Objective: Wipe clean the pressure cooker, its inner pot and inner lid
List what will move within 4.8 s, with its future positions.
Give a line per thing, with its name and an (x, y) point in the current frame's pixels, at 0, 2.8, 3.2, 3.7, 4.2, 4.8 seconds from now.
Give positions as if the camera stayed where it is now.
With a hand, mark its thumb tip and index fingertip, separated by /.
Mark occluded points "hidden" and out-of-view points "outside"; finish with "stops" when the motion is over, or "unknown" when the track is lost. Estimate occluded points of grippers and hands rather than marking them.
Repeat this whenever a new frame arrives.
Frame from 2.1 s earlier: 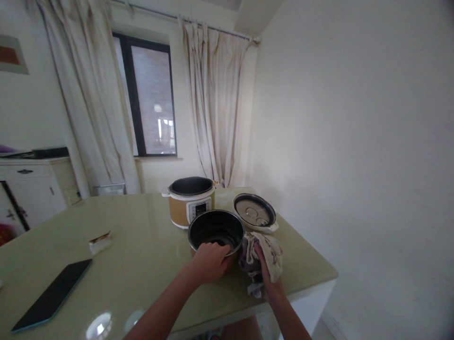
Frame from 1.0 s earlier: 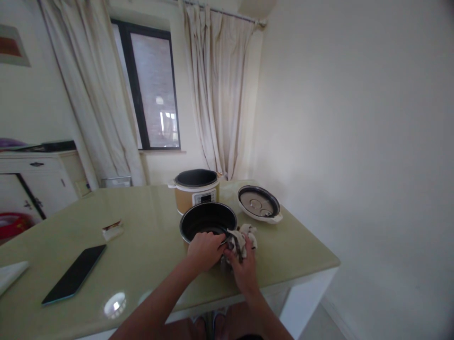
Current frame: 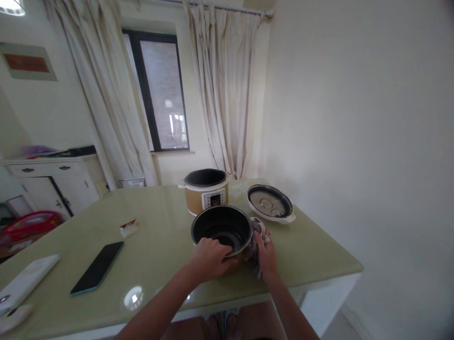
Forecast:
grey and white patterned cloth: (256, 240) (250, 233) (253, 222) (250, 252) (255, 261) (254, 261)
copper-colored inner pot with black lining: (221, 238) (217, 231) (225, 239) (222, 230) (223, 229) (226, 228)
left hand: (235, 259)/(226, 258) (230, 260)/(220, 254) (230, 267)/(220, 262) (242, 249)/(232, 248) (262, 228)/(249, 233) (260, 227)/(250, 233)
right hand: (255, 231)/(253, 227) (247, 217)/(245, 215) (249, 213)/(245, 217) (251, 238)/(250, 235) (241, 253)/(251, 240) (242, 254)/(251, 241)

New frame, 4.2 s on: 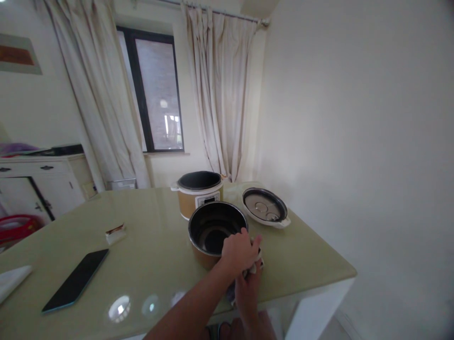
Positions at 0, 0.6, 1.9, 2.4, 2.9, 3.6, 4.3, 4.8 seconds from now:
grey and white patterned cloth: (250, 268) (249, 268) (253, 244) (234, 264) (243, 254) (242, 231) (244, 226) (237, 213)
left hand: (257, 234)/(245, 239) (255, 232)/(245, 238) (237, 237)/(225, 247) unknown
right hand: (236, 260)/(246, 245) (236, 260)/(246, 247) (255, 230)/(256, 228) (215, 266)/(230, 253) (248, 246)/(255, 239) (241, 234)/(239, 226) (237, 219)/(239, 215) (231, 211)/(230, 199)

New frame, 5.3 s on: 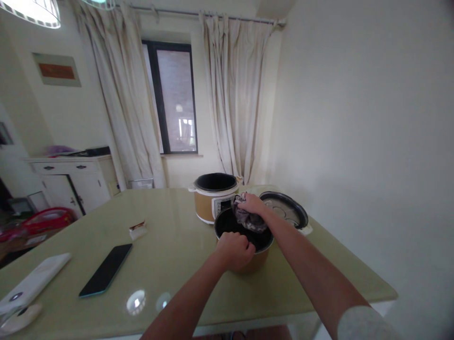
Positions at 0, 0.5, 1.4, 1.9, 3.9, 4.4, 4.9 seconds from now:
grey and white patterned cloth: (248, 213) (239, 217) (243, 220) hidden (249, 251) (257, 247) (232, 235)
copper-colored inner pot with black lining: (243, 240) (246, 249) (248, 247) (253, 246) (245, 245) (245, 244) (236, 244)
left hand: (250, 242)/(243, 250) (254, 256)/(244, 263) (254, 248)/(246, 257) (254, 249)/(245, 257) (247, 255)/(245, 249) (252, 263)/(258, 252) (240, 233)/(240, 234)
right hand: (239, 205)/(241, 200) (226, 212)/(230, 205) (231, 210)/(236, 204) unknown

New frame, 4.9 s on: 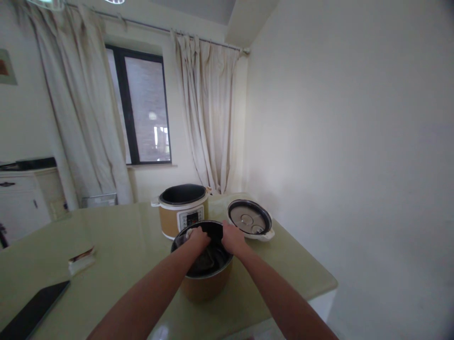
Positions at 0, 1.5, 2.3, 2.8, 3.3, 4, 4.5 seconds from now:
grey and white patterned cloth: (199, 250) (168, 243) hidden hidden (229, 268) (194, 268) (169, 268)
copper-colored inner pot with black lining: (203, 260) (202, 260) (205, 250) stops
left hand: (208, 247)/(208, 248) (180, 245)/(182, 248) unknown

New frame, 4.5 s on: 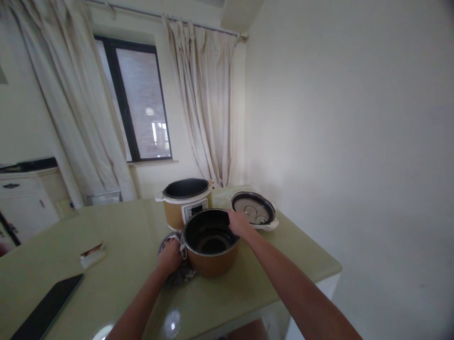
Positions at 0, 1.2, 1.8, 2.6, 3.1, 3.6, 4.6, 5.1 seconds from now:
grey and white patterned cloth: (177, 260) (211, 288) (212, 295) (234, 285) (193, 304) (180, 260) (211, 246) (215, 250)
copper-colored inner pot with black lining: (211, 242) (211, 240) (211, 241) (211, 243) (211, 243) (209, 244) (205, 248) (203, 248)
left hand: (179, 248)/(180, 244) (211, 304)/(220, 285) (229, 293)/(233, 279) (241, 314)/(252, 282) (195, 327)/(210, 284) (176, 233)/(177, 231) (206, 264)/(216, 242) (216, 255)/(218, 243)

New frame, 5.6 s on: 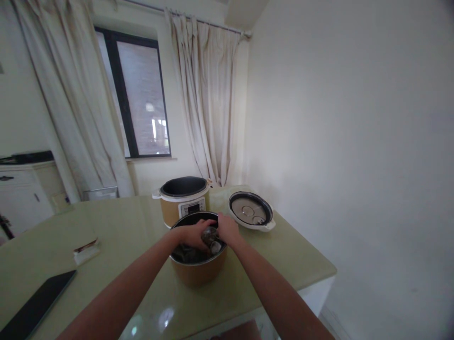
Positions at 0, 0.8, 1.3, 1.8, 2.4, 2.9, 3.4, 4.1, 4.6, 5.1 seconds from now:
grey and white patterned cloth: (204, 244) (197, 250) (192, 254) (206, 247) (205, 243) (208, 254) (211, 253) (216, 258) (212, 250) hidden
copper-colored inner pot with black lining: (199, 249) (202, 250) (204, 249) (204, 250) (205, 249) (210, 251) (211, 251) (213, 253) (217, 255) (217, 254)
left hand: (202, 248)/(214, 224) (188, 221)/(190, 214) (182, 226)/(192, 215) (182, 227)/(193, 215) (186, 225)/(193, 215) (190, 225)/(199, 214) (189, 228)/(198, 214) (191, 228)/(201, 215) stops

